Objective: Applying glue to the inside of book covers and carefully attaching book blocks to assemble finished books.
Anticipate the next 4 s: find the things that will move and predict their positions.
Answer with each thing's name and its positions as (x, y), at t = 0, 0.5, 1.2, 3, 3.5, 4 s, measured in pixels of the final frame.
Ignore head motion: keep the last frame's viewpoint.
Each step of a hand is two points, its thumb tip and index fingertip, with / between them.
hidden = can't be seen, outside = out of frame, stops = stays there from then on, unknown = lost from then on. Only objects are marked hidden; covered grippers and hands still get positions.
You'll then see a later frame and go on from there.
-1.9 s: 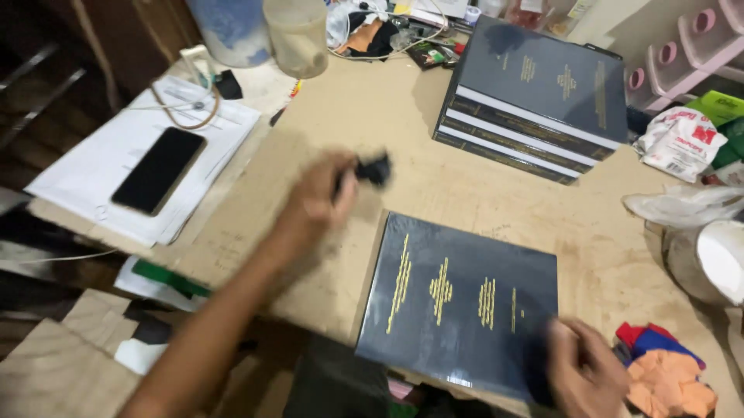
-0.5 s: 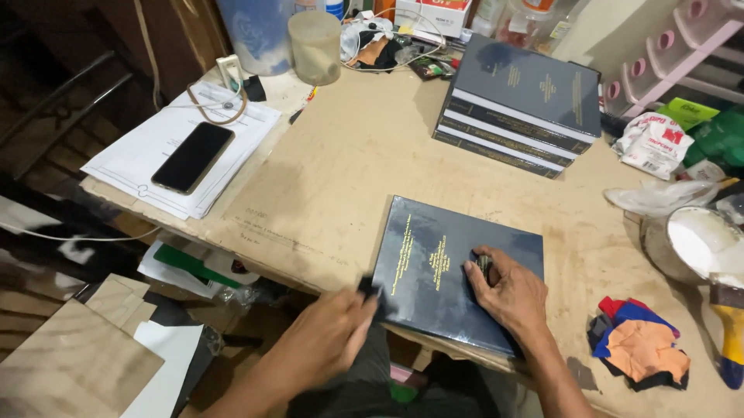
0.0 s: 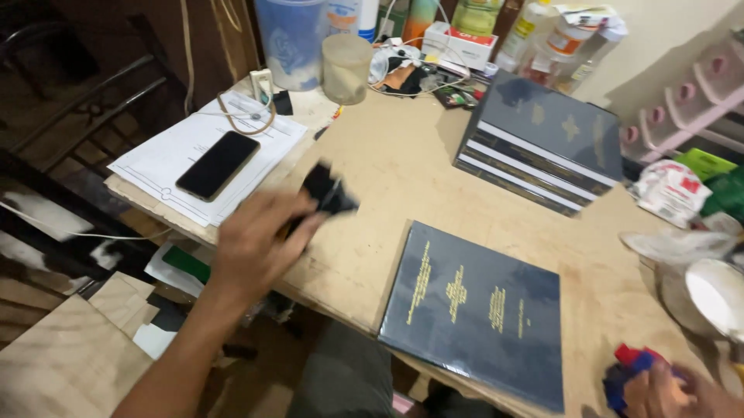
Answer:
small black cloth: (327, 192) (341, 112) (353, 44) stops
multicolored rag: (639, 377) (660, 391) (561, 342) (389, 319) (387, 296) (516, 266)
left hand: (320, 224)/(311, 205) (358, 28)/(365, 21) (308, 280)/(306, 293) unknown
right hand: (702, 350)/(710, 366) outside/(740, 380) (636, 328)/(620, 327) (395, 304)/(399, 313) (399, 275)/(400, 280) (512, 263)/(506, 271)

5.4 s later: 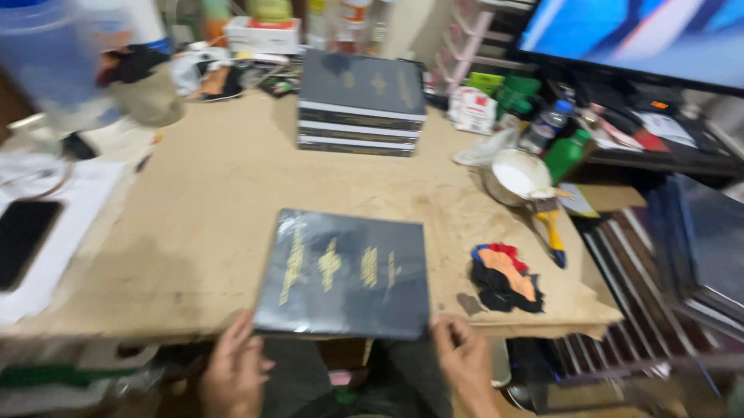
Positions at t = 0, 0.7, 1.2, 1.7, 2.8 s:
navy hardcover book with gold lettering: (344, 274) (352, 298) (376, 31) (359, 62) (359, 72)
left hand: (252, 340)/(244, 314) (258, 332)/(267, 342) (287, 36)/(286, 80) (293, 76)/(297, 87) (307, 103)/(294, 92)
right hand: (436, 322)/(431, 336) (449, 328)/(445, 317) (462, 82)/(453, 92) (445, 120)/(441, 125) (427, 120)/(433, 113)

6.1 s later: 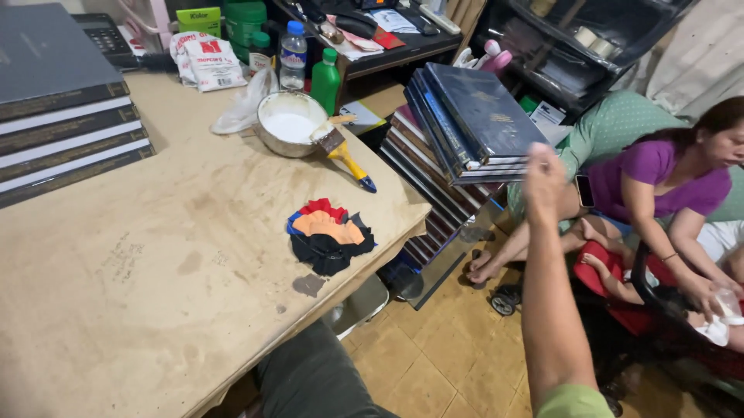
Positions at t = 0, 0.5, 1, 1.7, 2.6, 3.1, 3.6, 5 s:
navy hardcover book with gold lettering: (486, 110) (481, 109) (511, 85) (167, 272) (69, 290) (103, 284) (107, 373) (217, 373)
right hand: (535, 147)/(529, 145) (547, 138)/(559, 145) (588, 88)/(584, 100) (330, 256)/(298, 207) outside/(208, 382) (247, 352)/(243, 327) (226, 324)/(211, 283) (341, 265)/(338, 256)

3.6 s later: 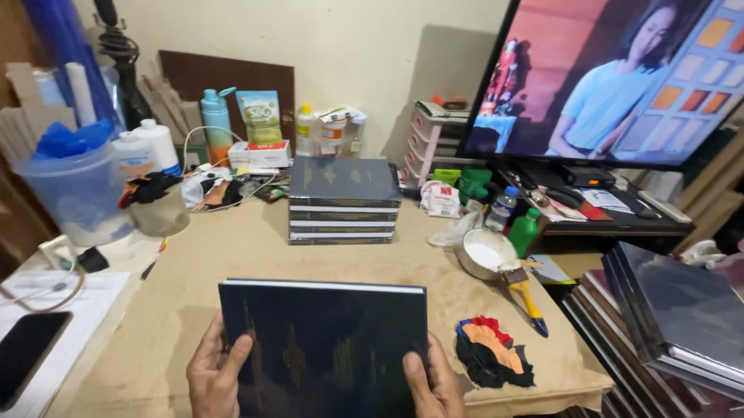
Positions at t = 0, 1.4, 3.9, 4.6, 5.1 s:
navy hardcover book with gold lettering: (325, 352) (370, 400) (349, 262) (338, 275) (319, 299)
left hand: (247, 340)/(224, 311) (295, 380)/(279, 353) (227, 274)/(241, 266) (226, 278)/(239, 273) (234, 305)/(242, 300)
right hand: (409, 350)/(406, 325) (489, 380)/(489, 372) (413, 404)/(396, 375) (375, 396)/(364, 396) (363, 367)/(365, 339)

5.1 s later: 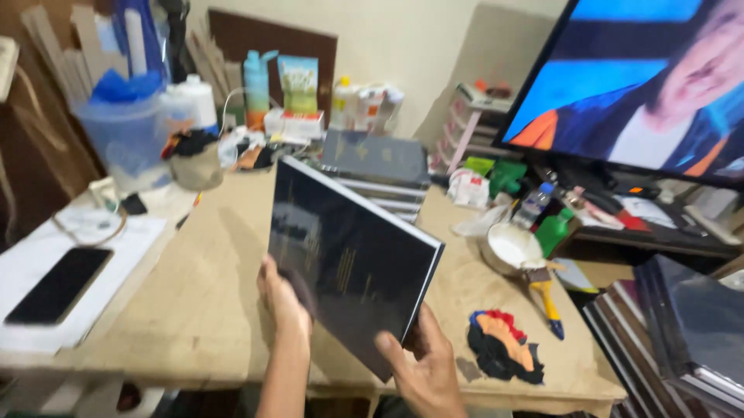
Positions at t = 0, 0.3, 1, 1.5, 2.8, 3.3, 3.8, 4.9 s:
navy hardcover book with gold lettering: (346, 265) (361, 284) (390, 378) (394, 387) (371, 314) stops
left hand: (264, 260)/(270, 257) (264, 270)/(263, 270) (302, 322)/(296, 300) (311, 330)/(307, 318) (395, 250)/(397, 236) (347, 312)/(347, 283) (358, 392)/(355, 333) (361, 395)/(362, 351)
right hand: (387, 330)/(390, 306) (428, 310)/(424, 308) (501, 355)/(502, 343) (514, 366)/(517, 364) (425, 359)/(415, 366) (449, 351)/(440, 369) (461, 349)/(455, 367) (457, 349)/(449, 360)

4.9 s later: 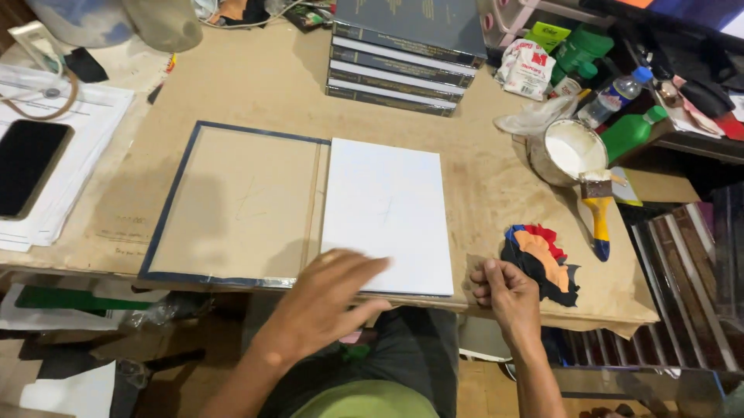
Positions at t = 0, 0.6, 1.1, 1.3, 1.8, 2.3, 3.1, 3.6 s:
yellow-handled glue brush: (598, 212) (598, 212) (598, 212) (598, 212) (596, 201) (617, 132) (635, 158) (624, 151)
left hand: (380, 308)/(383, 262) (379, 288)/(383, 244) (363, 256)/(367, 245) (370, 271)/(376, 243) (372, 325)/(376, 276) (366, 321)/(369, 288) (370, 318)/(376, 283) (372, 321)/(372, 285)
right hand: (489, 261)/(476, 270) (496, 264)/(481, 272) (496, 263)/(483, 270) (505, 258)/(493, 259) (606, 202)/(605, 208) (601, 136)/(612, 142) (636, 150)/(629, 154) (644, 156)/(632, 154)

